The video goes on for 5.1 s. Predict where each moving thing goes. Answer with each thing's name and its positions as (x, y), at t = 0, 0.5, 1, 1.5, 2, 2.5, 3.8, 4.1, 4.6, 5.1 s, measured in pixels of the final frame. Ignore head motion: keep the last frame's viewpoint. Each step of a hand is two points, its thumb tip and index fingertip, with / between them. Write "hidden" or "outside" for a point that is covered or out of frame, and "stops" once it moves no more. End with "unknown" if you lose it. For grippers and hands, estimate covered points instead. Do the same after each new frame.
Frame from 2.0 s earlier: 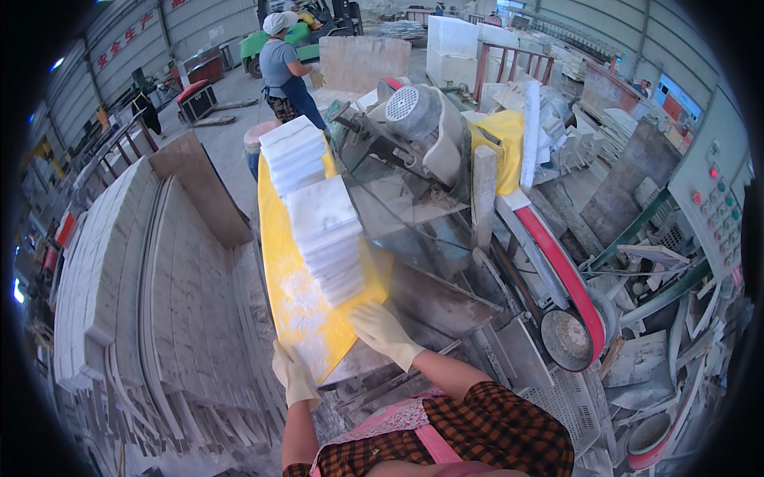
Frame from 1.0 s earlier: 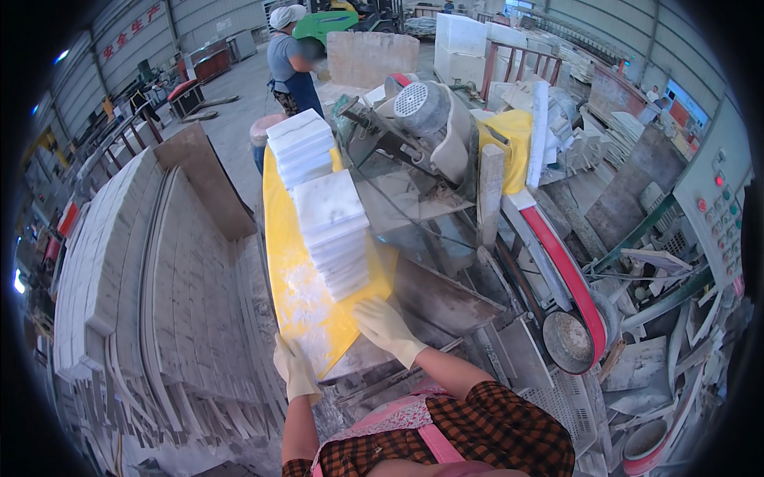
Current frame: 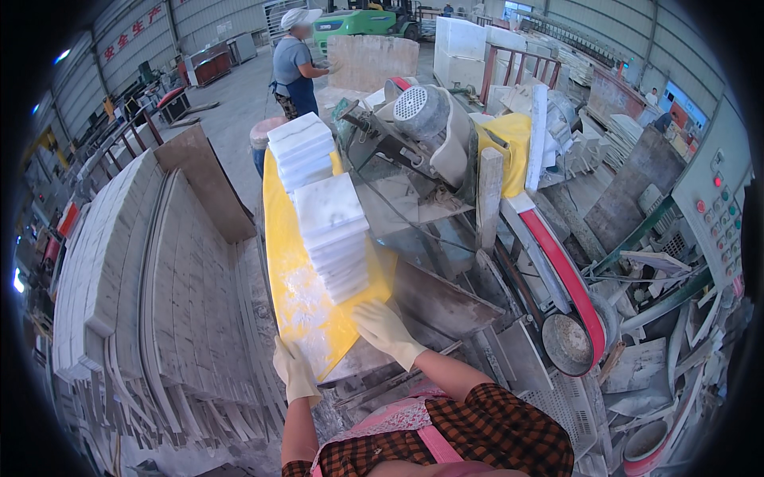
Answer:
left hand: (290, 341)/(275, 335) (290, 341)/(275, 335) (290, 342)/(277, 336) (289, 341)/(278, 336) (290, 341)/(275, 335) (290, 340)/(275, 334) (361, 322)/(361, 331) (359, 320)/(352, 329) (358, 319)/(351, 329) (375, 306)/(367, 314)
right hand: (360, 326)/(357, 318) (360, 327)/(357, 317) (360, 327)/(356, 315) (359, 328)/(355, 316) (359, 327)/(356, 314) (359, 328)/(356, 315) (686, 222)/(690, 223) (692, 208)/(701, 209) (697, 206)/(700, 205) (700, 203)/(702, 214)

